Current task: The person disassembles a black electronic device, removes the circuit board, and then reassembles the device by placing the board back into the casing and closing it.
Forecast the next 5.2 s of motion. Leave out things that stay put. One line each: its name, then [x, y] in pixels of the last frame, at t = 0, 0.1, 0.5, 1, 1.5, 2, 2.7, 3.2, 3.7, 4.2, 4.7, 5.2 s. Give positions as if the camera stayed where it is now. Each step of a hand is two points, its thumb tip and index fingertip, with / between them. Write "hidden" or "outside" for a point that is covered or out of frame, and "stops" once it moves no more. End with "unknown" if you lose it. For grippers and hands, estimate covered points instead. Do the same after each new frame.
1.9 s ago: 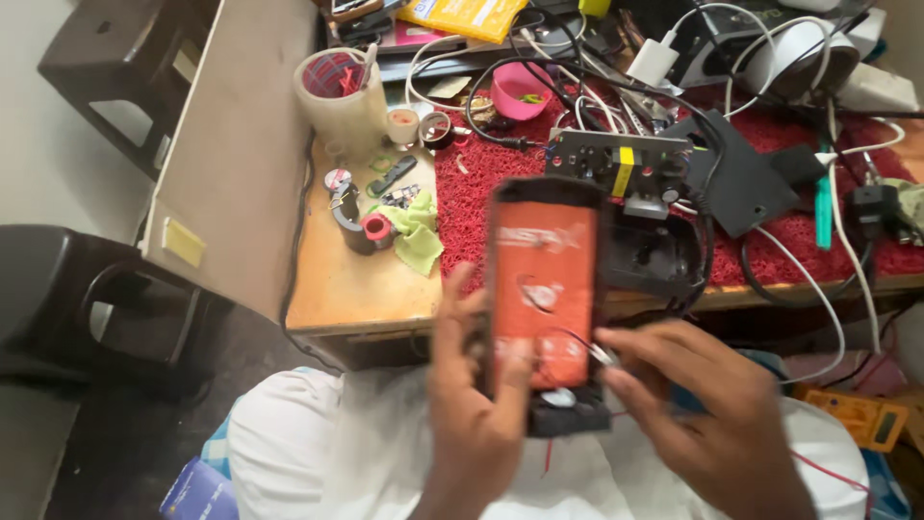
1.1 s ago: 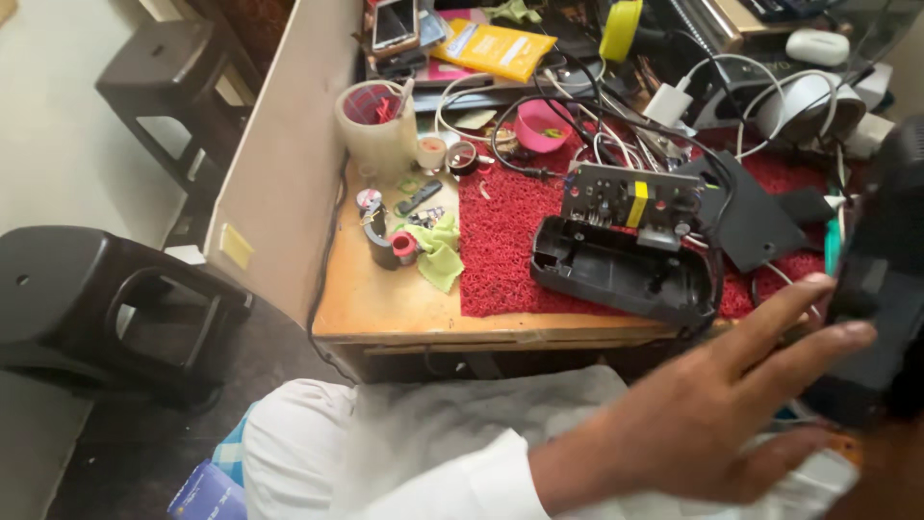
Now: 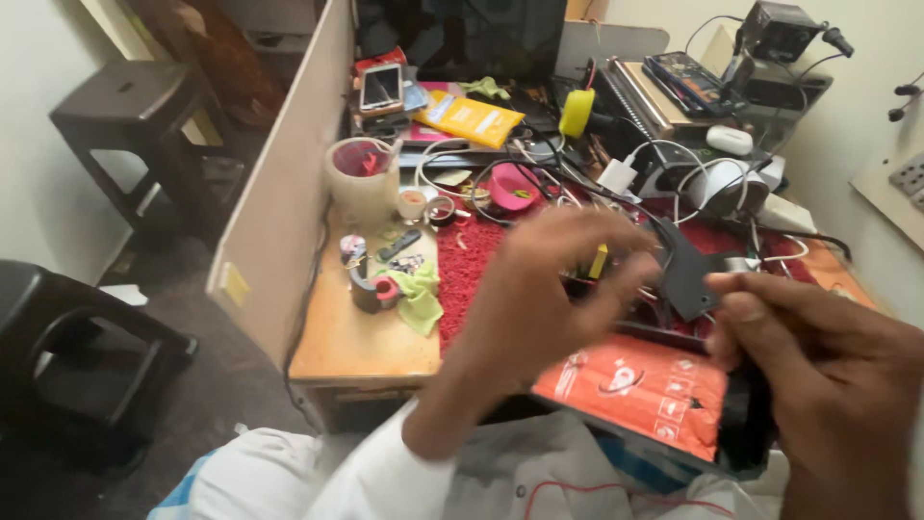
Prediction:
black casing half with orange liner: [642, 390] [605, 381] [623, 335] [614, 308] [639, 311] [653, 317] [645, 310] [631, 289] [630, 287] [634, 302] [649, 353] [601, 341]
circuit board: [599, 263] [599, 263] [554, 232] [563, 230] [575, 213] [600, 205] [595, 219] [591, 230] [576, 233] [570, 218] [567, 234] [567, 234]
left hand: [633, 275]/[631, 251] [554, 207]/[552, 188] [506, 220]/[511, 199] [523, 220]/[521, 202] [532, 217]/[532, 193] [547, 212]/[552, 191] [575, 214]/[580, 185] [528, 224]/[526, 188] [528, 215]/[527, 201] [542, 247]/[540, 230] [518, 253]/[516, 232] [572, 294]/[538, 242]
right hand: [739, 301]/[727, 285] [677, 285]/[658, 268] [584, 247]/[588, 246] [550, 228]/[559, 220] [557, 234]/[564, 223] [573, 241]/[575, 224] [582, 236]/[570, 219] [669, 311]/[697, 298] [649, 318]/[670, 287] [658, 348]/[682, 318] [670, 394]/[705, 372] [617, 425]/[632, 406]

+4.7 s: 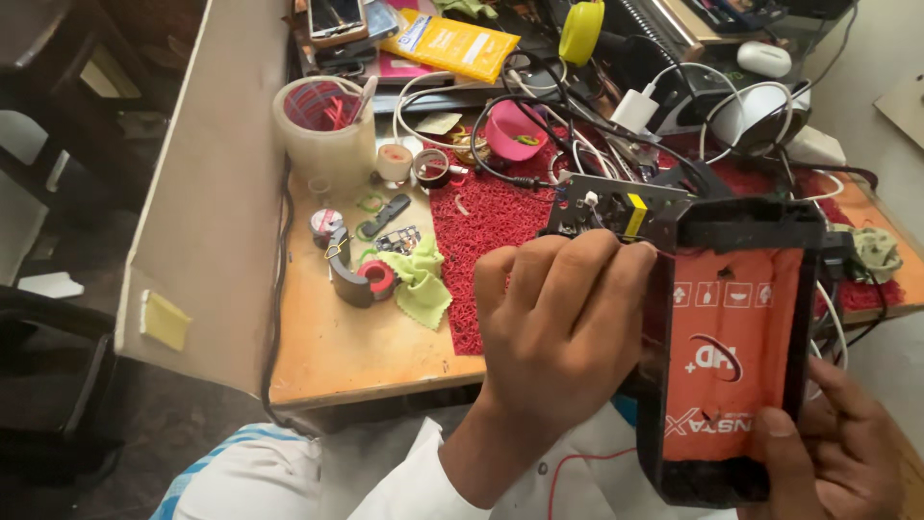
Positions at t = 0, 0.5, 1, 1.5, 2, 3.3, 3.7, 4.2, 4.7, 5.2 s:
black casing half with orange liner: [733, 351] [692, 348] [480, 317] [460, 404] [527, 461] [438, 487] [525, 446] [533, 269] [513, 267] [518, 269]
circuit board: [618, 212] [618, 212] [618, 212] [620, 210] [683, 139] [538, 325] [538, 325] [538, 325] [581, 327] [575, 329]
left hand: [633, 267]/[639, 242] [725, 328]/[639, 242] [541, 303]/[540, 242] [507, 422]/[502, 303] outside/[540, 373] outside/[448, 404] outside/[524, 381] [595, 206]/[605, 145] [560, 276]/[560, 197] [548, 270]/[550, 197]
right hand: [769, 402]/[807, 374] [695, 431]/[708, 407] [707, 234]/[720, 199] [642, 249]/[648, 202] [686, 170]/[730, 150] [567, 325]/[581, 273] [567, 365]/[542, 330] [575, 260]/[575, 228] [557, 268]/[540, 249] [559, 269]/[540, 247]

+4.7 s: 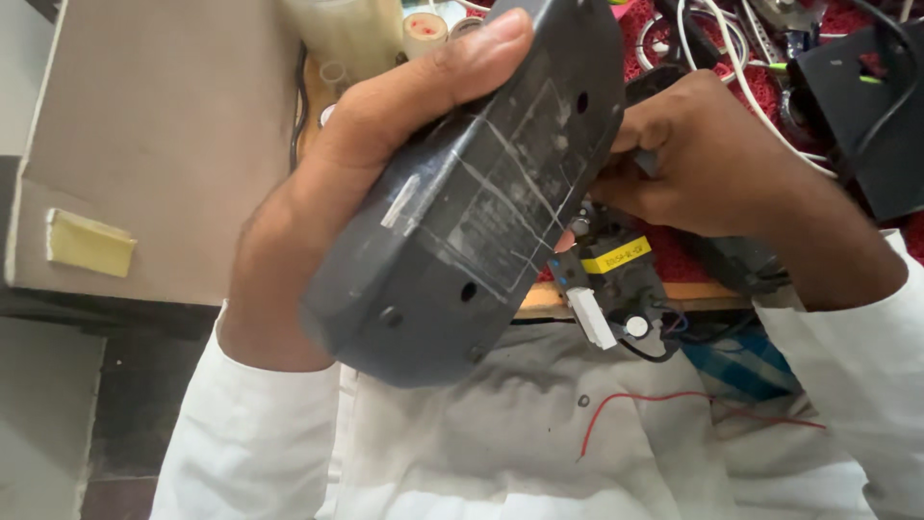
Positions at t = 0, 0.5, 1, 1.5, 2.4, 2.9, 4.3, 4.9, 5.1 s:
black casing half with orange liner: [469, 202] [476, 207] [464, 220] [471, 215] [453, 204] [451, 217] [502, 334] [494, 323] [492, 323]
circuit board: [614, 274] [608, 276] [605, 279] [604, 276] [608, 275] [591, 274] [588, 277] [601, 286] [601, 286]
left hand: [516, 223]/[512, 84] [501, 211]/[498, 85] [495, 215]/[478, 93] [469, 154]/[515, 102] [474, 218]/[474, 119] [443, 111]/[494, 112] [543, 267]/[414, 215] [521, 247]/[412, 195] [513, 238]/[396, 172]
right hand: [595, 192]/[569, 166] [599, 194]/[573, 163] [596, 194]/[571, 163] [587, 194]/[557, 165] [581, 209]/[565, 184] [669, 274]/[695, 210] [581, 279]/[643, 276] [615, 343]/[703, 266] [577, 377]/[699, 282]

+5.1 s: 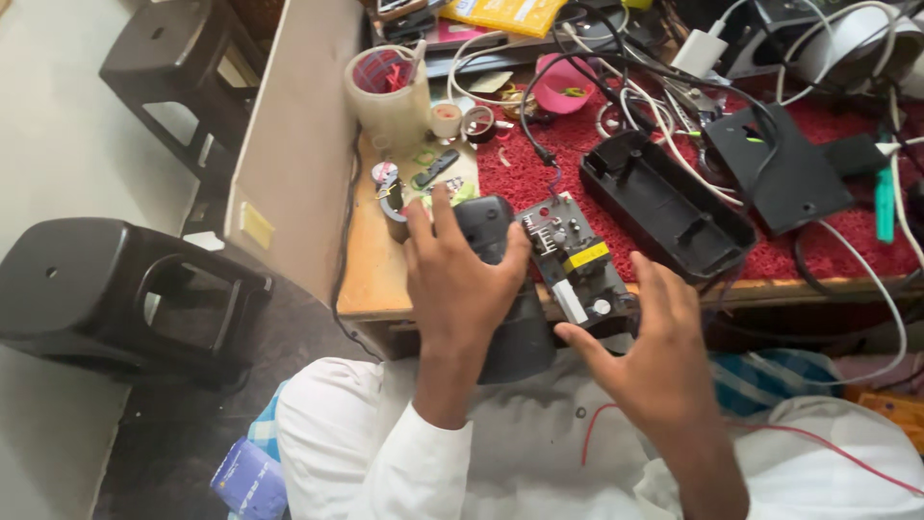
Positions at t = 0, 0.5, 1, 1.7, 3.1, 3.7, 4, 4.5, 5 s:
black casing half with orange liner: [501, 289] [516, 270] [480, 264] [489, 276] [494, 273] [485, 272] [483, 270] [498, 286] [525, 283]
circuit board: [577, 263] [577, 263] [577, 263] [573, 260] [573, 284] [525, 285] [514, 287] [521, 299] [558, 288]
left hand: [514, 227]/[436, 184] [492, 191]/[473, 175] [453, 191]/[471, 204] [454, 211]/[475, 186] [459, 213]/[479, 185] [446, 215]/[469, 180] [445, 208]/[471, 176] [439, 232]/[495, 211] [455, 214]/[513, 207]
right hand: [565, 330]/[642, 253] [605, 338]/[671, 268] [573, 324]/[638, 269] [563, 262]/[617, 262] [587, 260]/[584, 280] [545, 270]/[546, 291] [533, 274]/[543, 294] [529, 289]/[563, 301] [576, 264]/[587, 281]

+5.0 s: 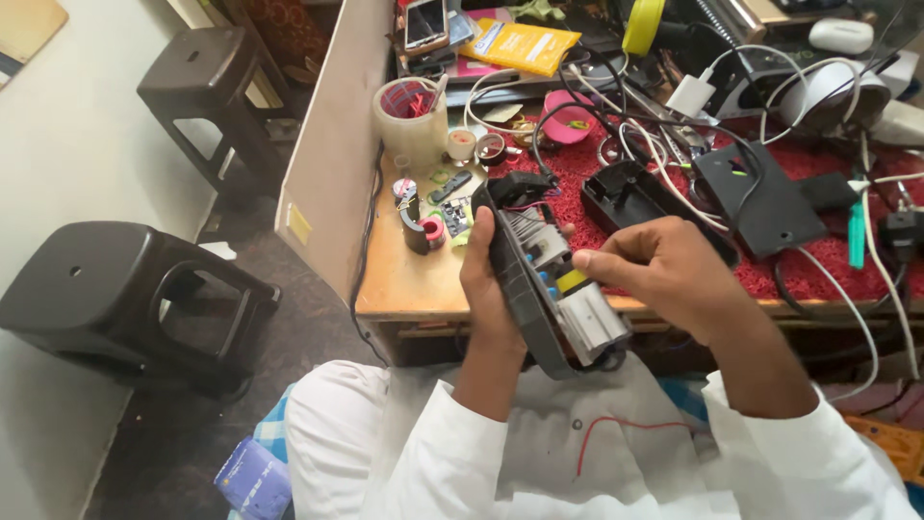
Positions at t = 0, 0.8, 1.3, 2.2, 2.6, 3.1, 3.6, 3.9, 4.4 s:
black casing half with orange liner: [534, 282] [625, 199] [609, 220] [542, 213] [539, 149] [521, 178] [485, 179] stops
circuit board: [566, 285] [661, 169] [616, 196] [630, 178] [669, 164] [620, 168] [597, 153] [597, 156] [561, 167]
left hand: [477, 212]/[529, 209] [579, 103]/[580, 128] [561, 156]/[603, 158] [534, 157]/[528, 146] [564, 96]/[566, 91] [553, 149]/[571, 86] [586, 202]/[569, 109] [582, 192]/[568, 111] [573, 184]/[557, 99]
right hand: [584, 263]/[592, 280] [657, 155]/[637, 169] [624, 167]/[654, 197] [653, 140]/[637, 152] [705, 124]/[683, 134] [651, 127]/[640, 159] [627, 114]/[624, 148] [622, 116]/[619, 153] [584, 196]/[573, 112]

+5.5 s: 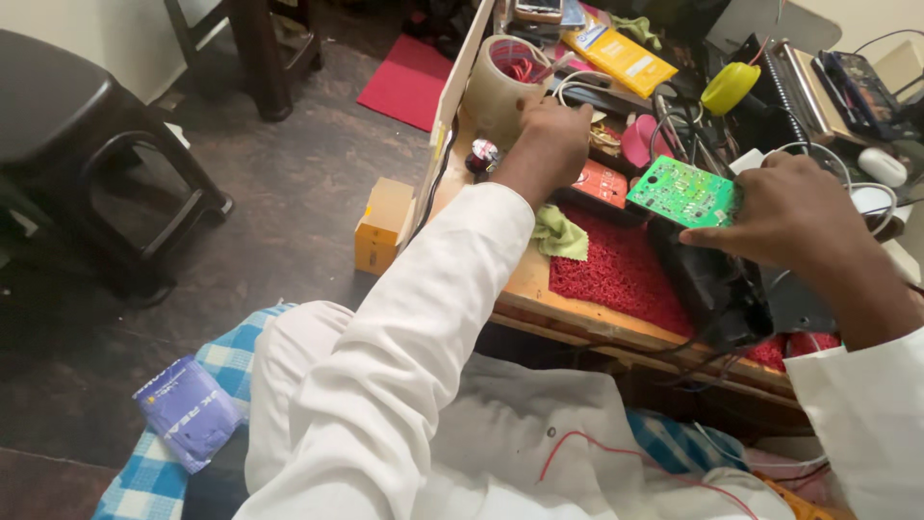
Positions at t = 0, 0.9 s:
black casing half with orange liner: [595, 183] [728, 133]
circuit board: [684, 196] [747, 234]
left hand: [571, 141]/[579, 125] [740, 134]/[861, 40]
right hand: [686, 246]/[758, 221] [736, 272]/[788, 277]

